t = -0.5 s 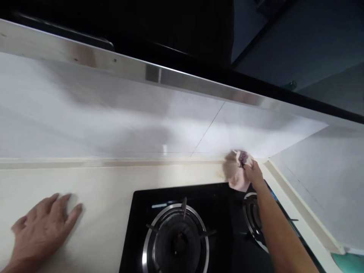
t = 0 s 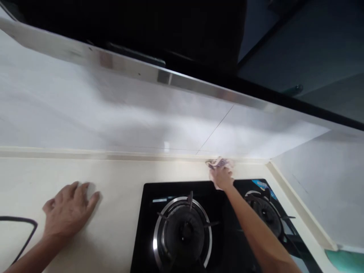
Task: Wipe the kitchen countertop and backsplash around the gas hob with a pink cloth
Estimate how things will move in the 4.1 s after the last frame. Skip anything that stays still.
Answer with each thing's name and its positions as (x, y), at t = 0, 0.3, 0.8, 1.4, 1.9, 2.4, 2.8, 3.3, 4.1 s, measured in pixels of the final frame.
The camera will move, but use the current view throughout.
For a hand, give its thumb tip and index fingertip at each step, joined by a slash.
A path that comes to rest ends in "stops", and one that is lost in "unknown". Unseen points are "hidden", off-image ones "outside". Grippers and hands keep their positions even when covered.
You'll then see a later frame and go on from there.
pink cloth: (220, 166) (185, 170) (207, 188) (224, 171) (183, 172) (100, 177) (139, 171) (152, 183) (193, 177)
right hand: (212, 171)/(216, 168) (189, 167)/(188, 165) (206, 194)/(210, 183) (231, 170)/(230, 166) (181, 170)/(191, 165) (98, 182)/(112, 170) (140, 169)/(147, 163) (148, 192)/(159, 179) (206, 169)/(210, 164)

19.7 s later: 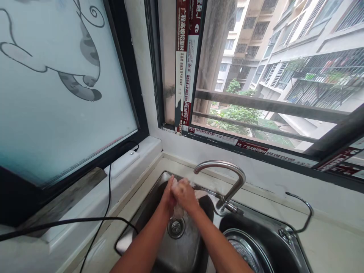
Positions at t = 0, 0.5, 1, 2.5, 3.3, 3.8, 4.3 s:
pink cloth: hidden (181, 200) (187, 196) (185, 191) (186, 185) (184, 190) (184, 187)

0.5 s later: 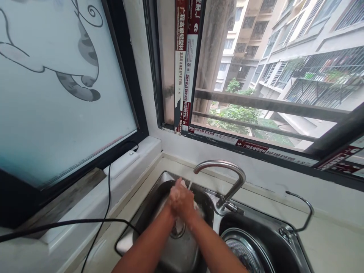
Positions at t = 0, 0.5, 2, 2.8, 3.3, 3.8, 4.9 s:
pink cloth: (181, 200) (187, 195) (185, 191) (186, 185) (184, 190) (184, 187) (189, 178)
right hand: (177, 185)/(177, 185) (187, 173)/(187, 175) (183, 180)/(184, 180) (179, 186)/(181, 182) (181, 190)/(182, 187) (181, 172)/(182, 172) (184, 189)/(187, 177)

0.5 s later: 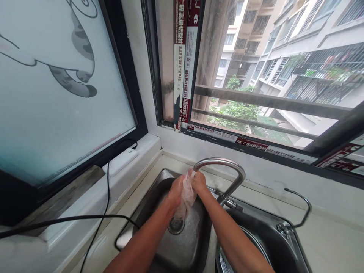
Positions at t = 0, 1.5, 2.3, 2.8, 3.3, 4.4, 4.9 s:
pink cloth: (187, 193) (185, 189) (186, 183) (184, 188) (184, 185) (189, 176) (190, 172)
right hand: (187, 171)/(187, 173) (183, 179)/(183, 178) (179, 184)/(180, 180) (181, 188)/(182, 185) (181, 171)/(182, 170) (184, 187)/(187, 175) (187, 181)/(190, 171)

